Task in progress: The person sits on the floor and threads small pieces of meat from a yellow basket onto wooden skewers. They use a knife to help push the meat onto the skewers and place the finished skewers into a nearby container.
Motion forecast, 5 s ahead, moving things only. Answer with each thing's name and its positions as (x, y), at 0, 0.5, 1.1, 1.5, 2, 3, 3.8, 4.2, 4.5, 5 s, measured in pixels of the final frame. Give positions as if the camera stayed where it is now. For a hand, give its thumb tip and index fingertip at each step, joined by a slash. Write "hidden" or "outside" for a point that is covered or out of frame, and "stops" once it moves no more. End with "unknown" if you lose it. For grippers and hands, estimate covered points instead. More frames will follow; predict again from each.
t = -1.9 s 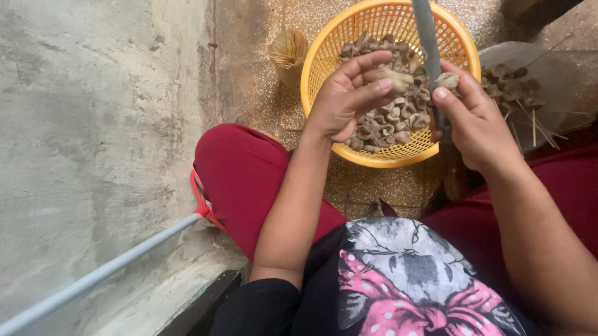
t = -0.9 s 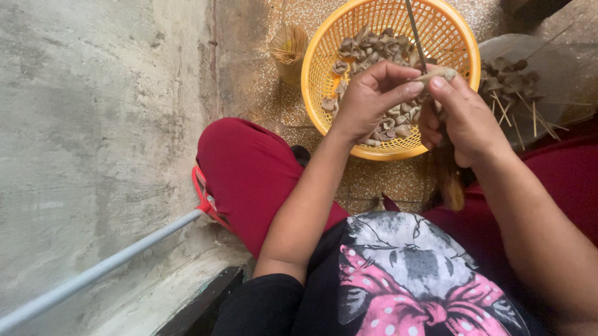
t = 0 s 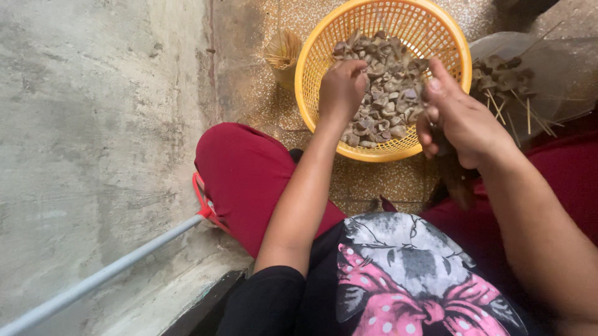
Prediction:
knife with wooden handle: (433, 117) (450, 94) (437, 91) (424, 77) (428, 88) (527, 78) (542, 82) (536, 80) (519, 91) (492, 79)
pale strip of meat: hidden hidden (400, 80) (412, 82) (420, 77) hidden hidden hidden hidden hidden
left hand: (364, 74)/(364, 62) (365, 89)/(359, 79) (380, 86)/(391, 75) (403, 90)/(409, 79) (408, 92)/(414, 79) (369, 93)/(364, 62) (354, 99)/(352, 73) (375, 73)/(380, 62) (420, 69)/(420, 82) (394, 72)/(387, 76)
right hand: (429, 81)/(433, 61) (483, 60)/(454, 52) (448, 72)/(436, 57) (416, 97)/(425, 51) (428, 86)/(424, 50) (590, 55)/(499, 71) (594, 50)/(520, 67) (590, 46)/(512, 61) (578, 46)/(510, 54) (486, 69)/(514, 17)

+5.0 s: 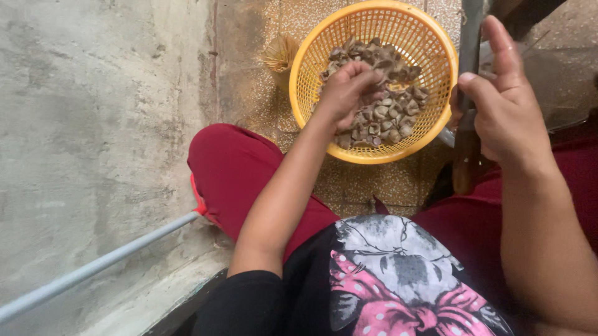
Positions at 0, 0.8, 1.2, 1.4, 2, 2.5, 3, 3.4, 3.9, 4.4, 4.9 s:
knife with wooden handle: (468, 79) (409, 74) (397, 88) (401, 88) (401, 82) (381, 75) (477, 58) (489, 66) (496, 70) (480, 70) (395, 98)
curled gray-brown meat piece: (378, 75) (410, 92) (360, 68) (370, 72) (405, 88) (398, 97) hidden hidden hidden hidden hidden
left hand: (380, 72)/(374, 76) (385, 99)/(384, 98) (358, 77)/(357, 70) (364, 82)/(366, 68) (393, 96)/(394, 84) (369, 78)/(369, 73) (372, 131)/(388, 120) (366, 123)/(366, 92) (336, 83)/(336, 76) (349, 69)/(336, 45) (294, 77)/(297, 80)
right hand: (460, 69)/(490, 18) (396, 103)/(425, 38) (400, 85)/(399, 54) (391, 95)/(415, 48) (393, 95)/(410, 45) (379, 106)/(397, 55) (457, 70)/(507, 18) (462, 74)/(516, 23) (468, 80)/(524, 26) (447, 71)/(502, 15) (390, 105)/(398, 78)

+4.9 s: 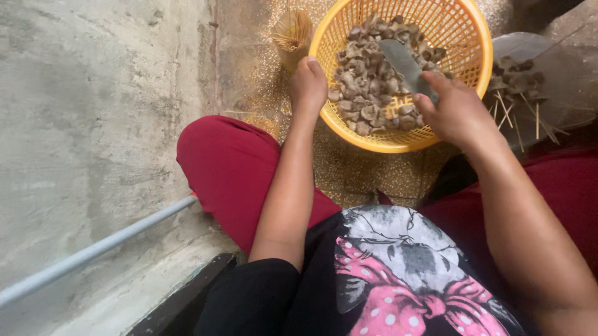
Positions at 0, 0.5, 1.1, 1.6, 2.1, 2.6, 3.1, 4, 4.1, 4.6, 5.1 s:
wooden skewer: hidden hidden (438, 37) (518, 72) (457, 87) (414, 98) (443, 81) (515, 52) (510, 56) (422, 92) (439, 72)
round gray meat chunk: hidden hidden hidden hidden hidden hidden hidden hidden (387, 82) (379, 50) (356, 29)
left hand: (312, 58)/(312, 62) (287, 47)/(285, 45) (408, 39)/(413, 2) (449, 83)/(431, 8) (407, 89)/(418, 53) (360, 91)/(361, 92) (379, 77)/(384, 72) (387, 90)/(394, 80) (385, 88)/(393, 75) (374, 49)/(385, 33) (357, 34)/(356, 2)
right hand: (415, 96)/(426, 68) (434, 92)/(423, 66) (447, 52)/(422, 71) (517, 78)/(513, 48) unknown

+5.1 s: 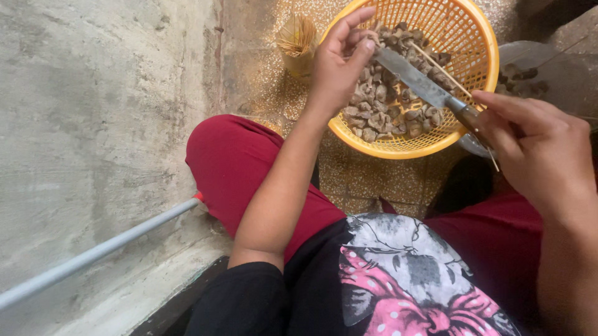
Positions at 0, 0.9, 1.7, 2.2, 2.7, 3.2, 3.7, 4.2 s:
wooden skewer: (458, 86) (458, 121) (457, 110) (454, 105) (454, 93) (454, 93) (451, 91) (451, 89)
round gray meat chunk: (369, 39) (377, 55) (381, 66) (384, 55) (391, 41) (398, 45) (409, 40) (418, 44)
left hand: (371, 44)/(370, 12) (384, 58)/(381, 48) (388, 71)/(382, 57) (387, 59)/(387, 41) (385, 46)/(386, 29) (393, 50)/(394, 32) (406, 44)/(407, 25) (413, 46)/(415, 25)
right hand: (481, 116)/(479, 93) (488, 141)/(473, 124) (486, 129)/(470, 110) (481, 127)/(471, 107) (472, 117)/(470, 98) (469, 120)/(463, 97) (465, 110)/(462, 93) (464, 110)/(460, 92)

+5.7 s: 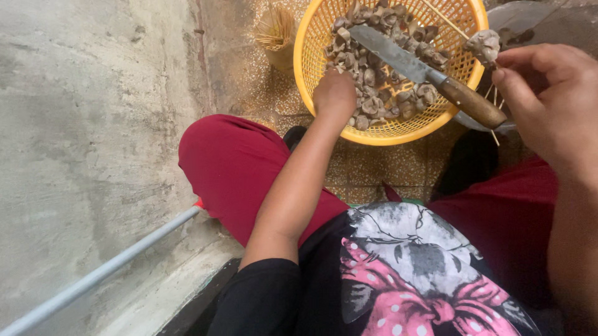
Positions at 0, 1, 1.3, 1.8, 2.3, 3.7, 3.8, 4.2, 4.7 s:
wooden skewer: (472, 41) (464, 47) (457, 55) (476, 52) (467, 62) (460, 63) (463, 55) (452, 69) (440, 92)
round gray meat chunk: (483, 46) (475, 50) (468, 58) (493, 60) (480, 67) (475, 68) (479, 61) (466, 73) (453, 95)
folded beige meat piece: hidden hidden hidden hidden hidden (382, 23) (390, 18) (383, 28) (367, 64)
left hand: (344, 87)/(345, 85) (360, 92)/(362, 80) (366, 74)/(361, 60) (371, 76)/(383, 61) (404, 110)/(406, 108) (389, 32)/(386, 13) (387, 36)/(388, 16) (369, 32)/(386, 17) (351, 48)/(371, 67)
right hand: (500, 70)/(503, 62) (493, 74)/(498, 61) (487, 77)/(495, 66) (504, 72)/(511, 70) (499, 83)/(509, 72) (496, 85)/(499, 71) (497, 80)/(498, 69) (483, 88)/(487, 76) (471, 108)/(472, 97)

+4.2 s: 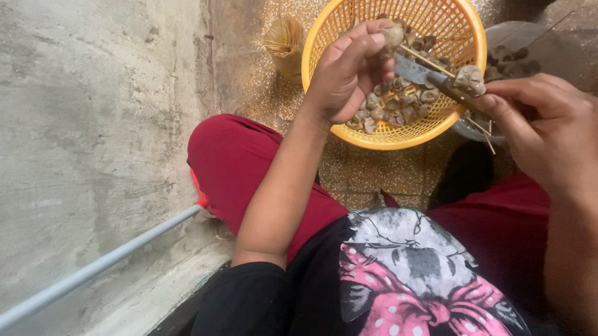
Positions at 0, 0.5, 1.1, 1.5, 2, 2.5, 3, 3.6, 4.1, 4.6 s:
wooden skewer: (456, 77) (445, 99) (451, 93) (461, 77) (454, 77) (438, 77) (484, 59) (501, 53) (488, 52) (467, 54)
round gray meat chunk: (469, 81) (457, 101) (466, 97) (478, 83) (468, 83) (451, 95) (499, 81) (514, 75) (502, 77) (482, 75)
folded beige meat piece: (392, 37) (377, 69) (409, 71) (413, 47) (409, 40) (435, 71) (481, 57) (497, 45) (485, 50) (464, 50)
left hand: (379, 40)/(394, 27) (363, 54)/(381, 72) (402, 71)/(420, 63) (394, 51)/(407, 35) (398, 47)/(398, 41) (429, 73)/(430, 64) (384, 104)/(386, 101) (409, 113)/(409, 114) (409, 111)/(404, 108) (400, 117)/(407, 115)
right hand: (485, 95)/(489, 84) (474, 114)/(475, 103) (483, 109)/(484, 101) (496, 103)/(501, 100) (485, 105)/(491, 100) (468, 103)/(471, 94) (517, 91)/(522, 82) (527, 89)/(528, 88) (518, 92)/(524, 84) (500, 92)/(505, 78)

